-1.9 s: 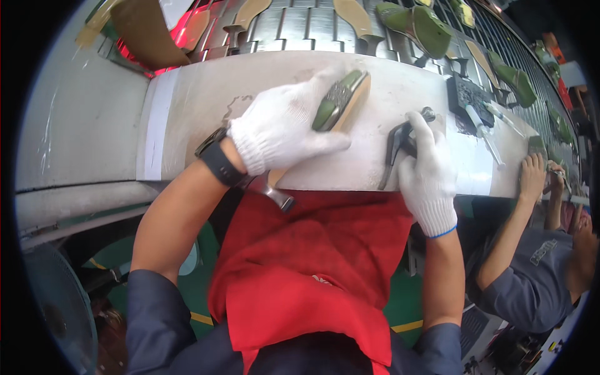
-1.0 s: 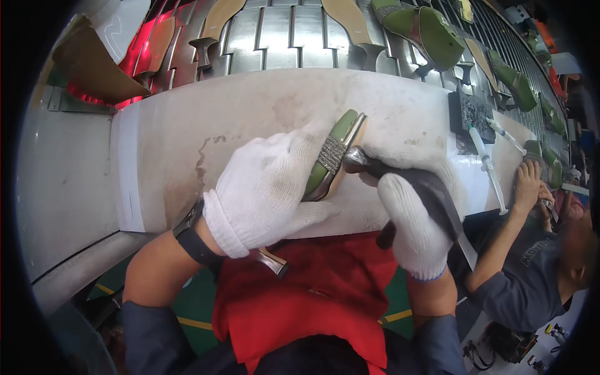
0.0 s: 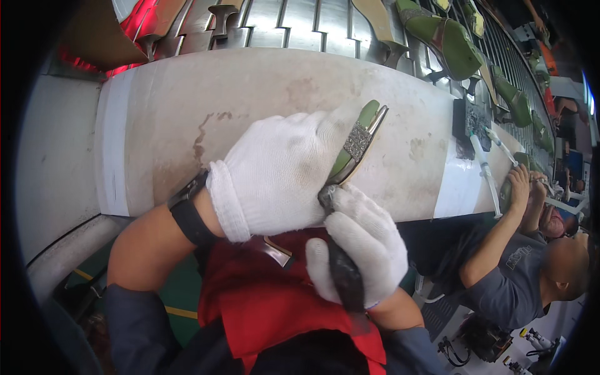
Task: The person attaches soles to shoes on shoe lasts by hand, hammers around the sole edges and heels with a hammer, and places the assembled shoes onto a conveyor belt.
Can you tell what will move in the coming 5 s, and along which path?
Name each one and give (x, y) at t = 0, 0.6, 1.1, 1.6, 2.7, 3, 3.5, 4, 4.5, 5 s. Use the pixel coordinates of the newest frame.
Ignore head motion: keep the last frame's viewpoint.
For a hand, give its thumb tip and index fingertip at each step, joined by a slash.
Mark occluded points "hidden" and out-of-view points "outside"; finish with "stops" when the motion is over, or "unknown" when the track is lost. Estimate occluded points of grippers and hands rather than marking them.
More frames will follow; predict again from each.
green-lasted silver heeled sandal: (319, 178) (298, 180) (302, 181) (310, 171) (348, 252) (317, 268) (278, 309) (240, 187) (234, 183) (245, 182)
cobbler's hammer: (344, 262) (333, 263) (318, 269) (430, 204) (472, 282) outside outside (355, 280) (357, 259) (334, 302)
left hand: (328, 186)/(353, 109) (323, 172)/(333, 120) (319, 170)/(331, 118) (339, 182)/(334, 124) (382, 278)/(487, 134) (385, 277)/(472, 213) (360, 316)/(428, 322) (269, 216)/(260, 204) (268, 219)/(263, 212) (275, 233)/(275, 224)
right hand: (317, 234)/(331, 213) (304, 252)/(308, 230) (287, 252)/(290, 231) (398, 196)/(406, 162) (455, 292)/(477, 224) outside/(474, 349) outside/(475, 354) (325, 275)/(325, 251) (316, 264)/(313, 239) (305, 307)/(306, 298)

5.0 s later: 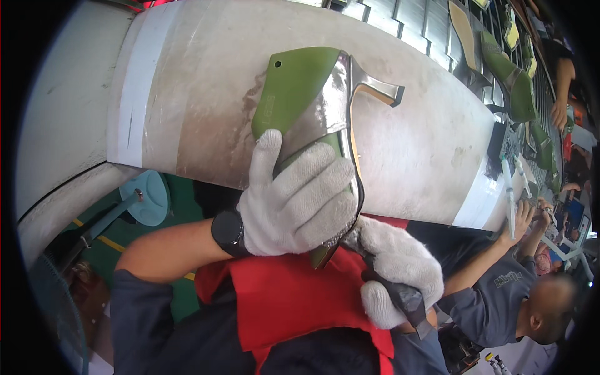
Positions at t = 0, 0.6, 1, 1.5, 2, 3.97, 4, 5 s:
green-lasted silver heeled sandal: (314, 145) (319, 130) (323, 129) (314, 127) (313, 141) (321, 114) stops
cobbler's hammer: (392, 281) (385, 295) (485, 279) (448, 239) (435, 212) (435, 184) (436, 198) (424, 252)
left hand: (332, 204)/(340, 195) (331, 189)/(346, 182) (332, 187)/(353, 177) (328, 181)/(347, 174) (333, 196)/(343, 187) (306, 186)/(378, 129) (307, 194)/(383, 148) (316, 195)/(383, 152)
right hand: (363, 283)/(365, 274) (343, 287)/(355, 274) (497, 307)/(516, 253) (442, 264)/(458, 214) (406, 213)/(406, 172) (469, 154)/(446, 154) (470, 179)/(450, 175) (467, 259)/(447, 228)

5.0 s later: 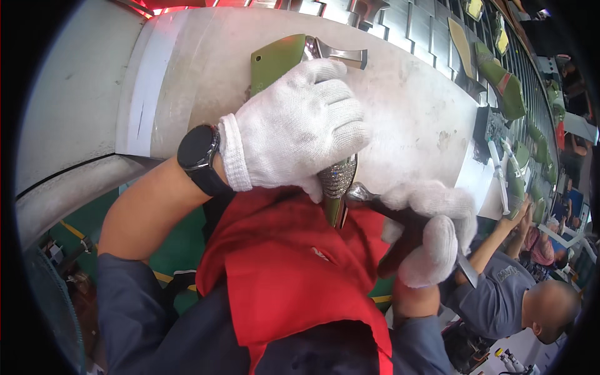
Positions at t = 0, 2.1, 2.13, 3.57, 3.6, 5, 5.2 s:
green-lasted silver heeled sandal: (314, 117) (439, 12) stops
cobbler's hammer: (412, 223) (412, 145) stops
green last with silver sandal upper: (502, 37) (502, 37) (502, 37) (342, 149) (330, 157) (169, 103) (167, 112)
tan sole with silver heel: hidden (508, 91) (501, 85) (368, 188) (360, 192) (330, 59) (346, 111)
left hand: (308, 182)/(363, 134) (324, 165)/(338, 125) (322, 161)/(336, 124) (337, 147)/(344, 99) (331, 159)/(334, 105) (142, 66)/(196, 50) (160, 76)/(201, 42)
right hand: (452, 217)/(430, 195) (512, 114)/(514, 115) (510, 109)/(512, 111) (378, 173)/(359, 122) (337, 205)/(324, 153) (328, 108)/(345, 96) (356, 189)/(362, 177)

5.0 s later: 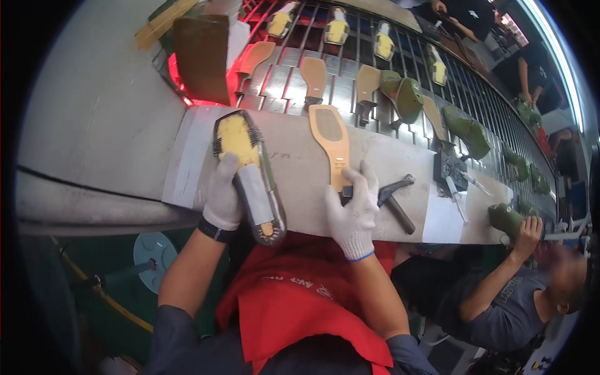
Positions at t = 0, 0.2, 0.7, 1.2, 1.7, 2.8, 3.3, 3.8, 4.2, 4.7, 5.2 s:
green last with silver sandal upper: (248, 176) (261, 179) (294, 177) (318, 186) (307, 207) (298, 209) (301, 210) (305, 204) (315, 186) (298, 193) (242, 231)
tan sole with silver heel: (335, 152) (347, 185) (373, 240) (327, 241) (326, 238) (313, 245) (324, 239) (327, 225) (339, 196) (315, 211) (256, 258)
left hand: (225, 148)/(251, 144) (247, 159)/(259, 140) (289, 158)/(299, 104) (297, 193)/(329, 144) (314, 255)/(333, 168) (268, 197)/(312, 184) (275, 236)/(332, 170) (277, 131)/(336, 153) (310, 119)/(339, 110) (265, 170)/(306, 131) (227, 221)/(225, 200)
right hand: (336, 184)/(345, 175) (359, 234)/(362, 226) (368, 259)/(357, 250) (325, 248)/(303, 241) (322, 252)/(302, 254) (307, 258)/(289, 257) (324, 256)/(307, 227) (329, 238)/(305, 222) (349, 195)/(324, 181) (321, 217)/(297, 212) (258, 280)/(261, 271)

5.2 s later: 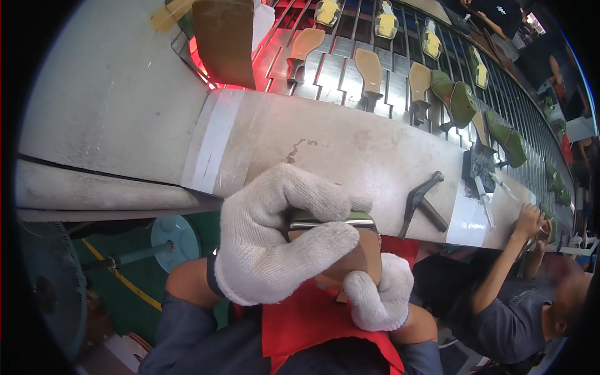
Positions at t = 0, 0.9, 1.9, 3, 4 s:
green last with silver sandal upper: (333, 234) (312, 206) (305, 197) (308, 184) (321, 188)
tan sole with silver heel: (347, 262) (292, 228) (314, 212) (322, 187) (332, 190)
left hand: (335, 229)/(330, 204) (291, 186)/(288, 164) (310, 132)/(333, 149) (332, 106)/(346, 118) (346, 115)/(351, 117)
right hand: (334, 282)/(336, 272) (313, 250)/(326, 258) (327, 208)/(323, 167) (326, 144)/(334, 124) (321, 157)/(334, 139)

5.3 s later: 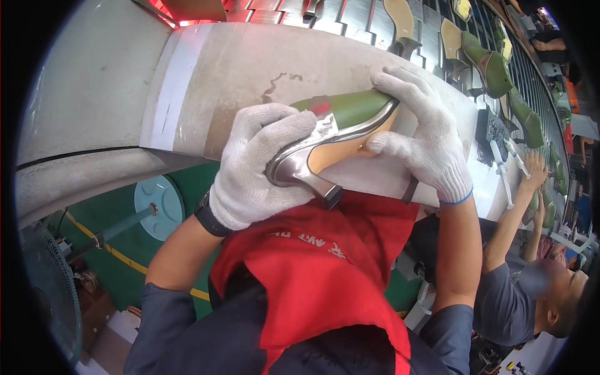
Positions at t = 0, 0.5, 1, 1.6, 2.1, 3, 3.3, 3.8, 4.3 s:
cobbler's hammer: (412, 186) (412, 186) (412, 186) (412, 186) (412, 186) (450, 142) (438, 168) (462, 104) (392, 203)
green last with silver sandal upper: (336, 127) (328, 128) (316, 134) (322, 134) (332, 126) (347, 128) (352, 128) (354, 127) (349, 138)
tan sole with silver heel: (342, 153) (326, 160) (319, 165) (325, 160) (342, 152) (361, 147) (360, 146) (362, 145) (354, 151)
left hand: (308, 179)/(305, 118) (311, 187)/(301, 124) (297, 167)/(296, 97) (292, 158)/(303, 94) (319, 154)/(323, 86) (342, 153)/(380, 77) (344, 155)/(382, 78) (348, 154)/(384, 81) (347, 149)/(380, 80)
right hand: (366, 137)/(382, 79) (358, 139)/(362, 91) (342, 152)/(351, 86) (328, 158)/(349, 91) (402, 148)/(430, 110) (416, 137)/(408, 118) (403, 160)/(409, 137) (438, 95)/(427, 81) (363, 180)/(377, 154)

